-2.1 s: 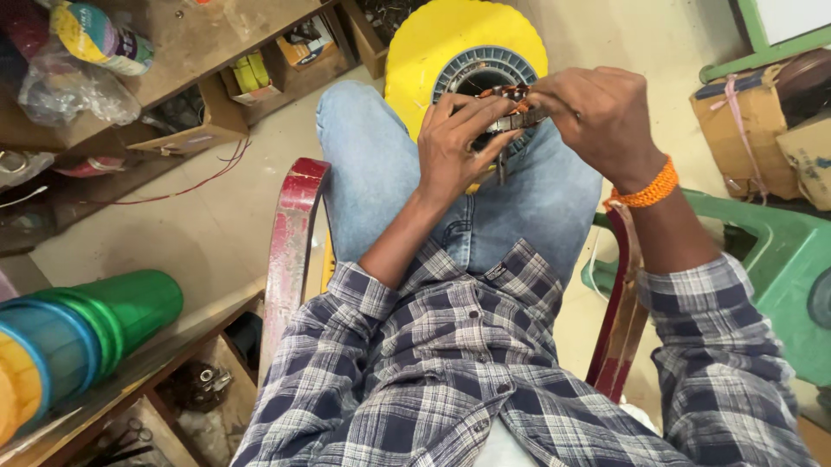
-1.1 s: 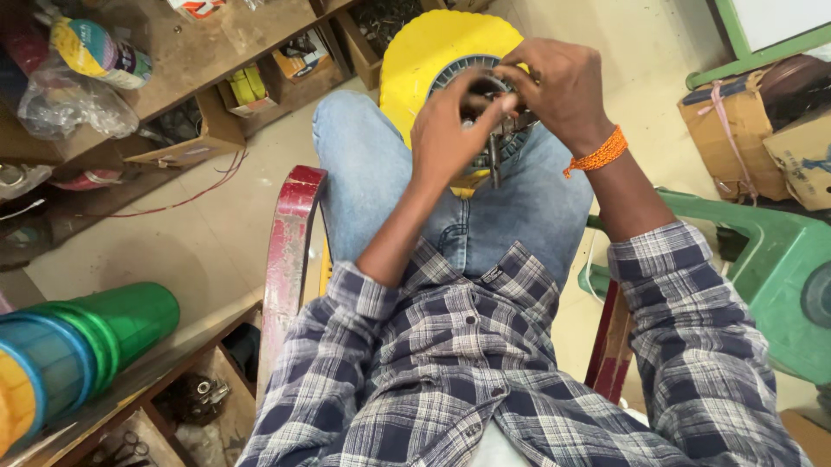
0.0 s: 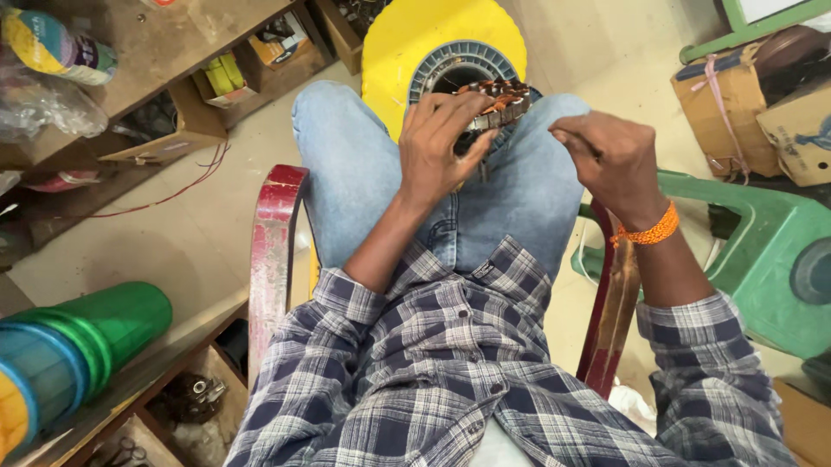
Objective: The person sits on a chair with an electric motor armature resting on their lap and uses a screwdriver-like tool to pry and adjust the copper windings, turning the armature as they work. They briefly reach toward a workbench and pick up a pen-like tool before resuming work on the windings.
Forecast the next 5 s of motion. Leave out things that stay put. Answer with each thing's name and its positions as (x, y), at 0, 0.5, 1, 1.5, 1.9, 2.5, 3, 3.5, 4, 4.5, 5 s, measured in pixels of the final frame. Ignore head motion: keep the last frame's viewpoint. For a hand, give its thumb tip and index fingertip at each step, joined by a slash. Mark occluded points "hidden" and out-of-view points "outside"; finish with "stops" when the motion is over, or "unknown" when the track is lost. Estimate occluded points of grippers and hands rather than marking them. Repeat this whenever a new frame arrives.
copper-wound motor armature: (491, 104) (487, 106) (476, 111) (485, 105) (481, 101) (473, 43) stops
grey and blue pen: hidden hidden hidden hidden hidden outside outside outside (476, 113) (519, 132) (667, 122)
blue pen cap: hidden hidden hidden hidden hidden outside outside outside (430, 101) (466, 126) hidden
left hand: (492, 137)/(486, 98) (492, 131)/(482, 90) (465, 100)/(471, 86) (474, 109)/(481, 94) (480, 124)/(497, 86) (409, 122)/(399, 76) outside outside (444, 105)/(440, 91) (452, 143)/(449, 126) (278, 137)/(292, 91)
right hand: (556, 131)/(560, 128) (495, 61)/(503, 60) (480, 114)/(495, 108) (486, 161)/(495, 162) (512, 133)/(513, 129) (538, 84)/(533, 74) (582, 50)/(564, 60) (586, 43)/(572, 49) (455, 141)/(446, 94) (478, 118)/(459, 97) (638, 104)/(645, 91)

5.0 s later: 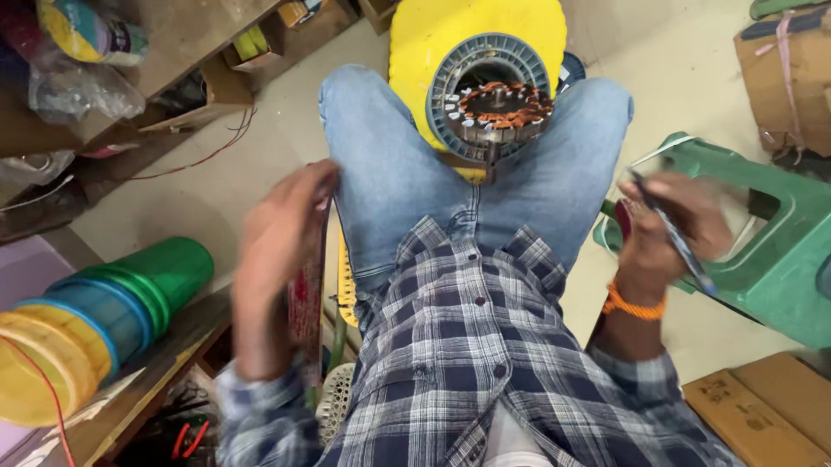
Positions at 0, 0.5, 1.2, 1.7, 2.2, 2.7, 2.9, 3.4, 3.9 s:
copper-wound motor armature: (499, 112) (489, 121) (487, 130) (490, 130) (492, 128) (500, 124) (497, 128) (492, 148) (479, 123)
grey and blue pen: (673, 233) (545, 203) (547, 184) (551, 181) (566, 185) (524, 202) (523, 211) (510, 207) outside
blue pen cap: hidden hidden (451, 161) (454, 160) (456, 158) (453, 184) (456, 195) (460, 209) hidden
left hand: (320, 207)/(333, 168) (477, 160)/(475, 126) (478, 163)/(471, 134) (483, 163)/(477, 134) (473, 168)/(470, 128) (462, 193)/(463, 129) (464, 205)/(463, 138) (474, 220)/(476, 160) outside
right hand: (649, 211)/(661, 185) (502, 167)/(516, 157) (496, 166)/(504, 161) (498, 166)/(506, 159) (505, 175)/(513, 159) (491, 199)/(490, 185) (492, 210)/(489, 197) (471, 214)/(473, 204) (548, 174)/(537, 172)

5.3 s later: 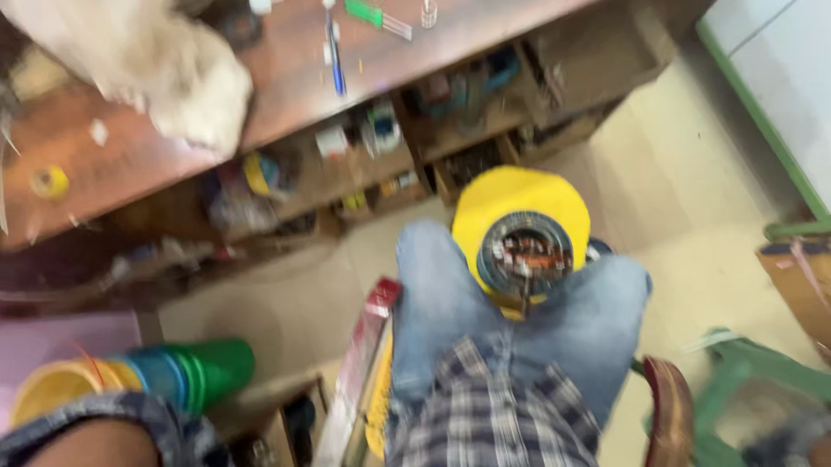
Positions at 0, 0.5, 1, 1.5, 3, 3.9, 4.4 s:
copper-wound motor armature: (528, 256) (528, 256) (530, 272) (535, 282) (529, 270) (526, 274) (524, 276)

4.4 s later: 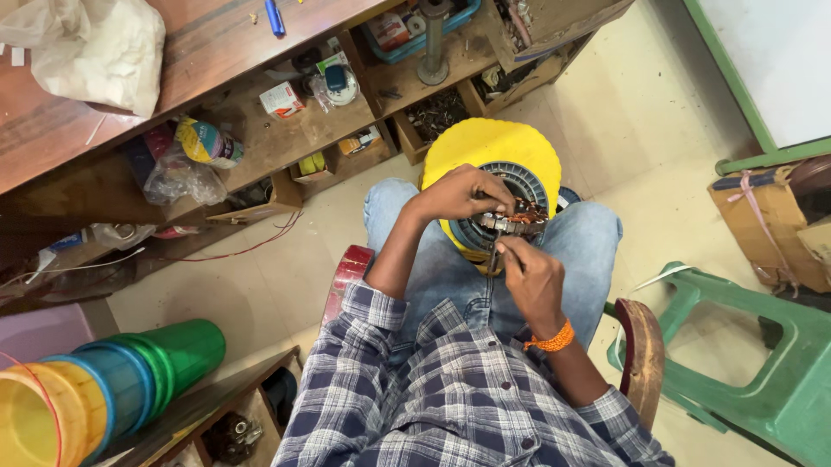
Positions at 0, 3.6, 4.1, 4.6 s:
copper-wound motor armature: (512, 218) (505, 177) (503, 178) (495, 205)
right hand: (503, 247)/(504, 240) (530, 156)/(533, 152) (530, 157)/(533, 153) (525, 189)/(541, 189)

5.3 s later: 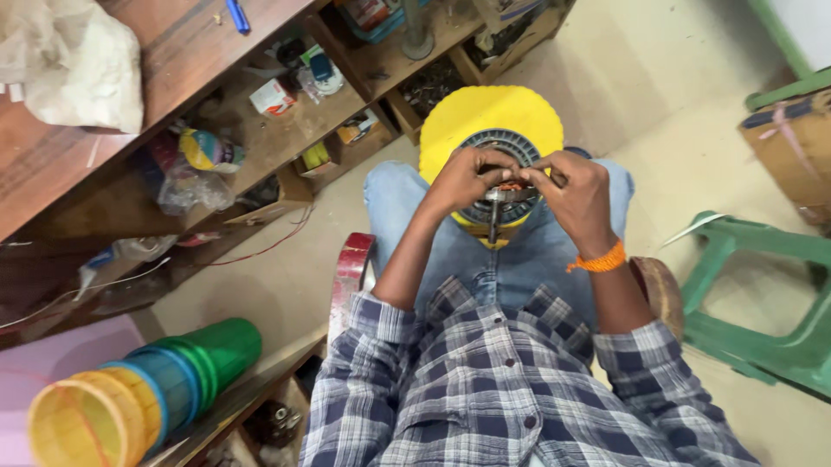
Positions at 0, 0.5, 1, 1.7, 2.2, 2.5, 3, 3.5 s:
left hand: (511, 175)/(519, 169) (495, 185)/(503, 180) (509, 209)/(510, 177) (505, 175)/(512, 167) (499, 191)/(504, 171) (506, 202)/(509, 168) (518, 194)/(507, 159) (493, 180)/(500, 171)
right hand: (526, 173)/(536, 168) (498, 223)/(502, 223) (545, 215)/(544, 210) (519, 181)/(526, 176) (502, 220)/(503, 218) (548, 213)/(547, 208) (521, 154)/(528, 150) (516, 200)/(515, 186)

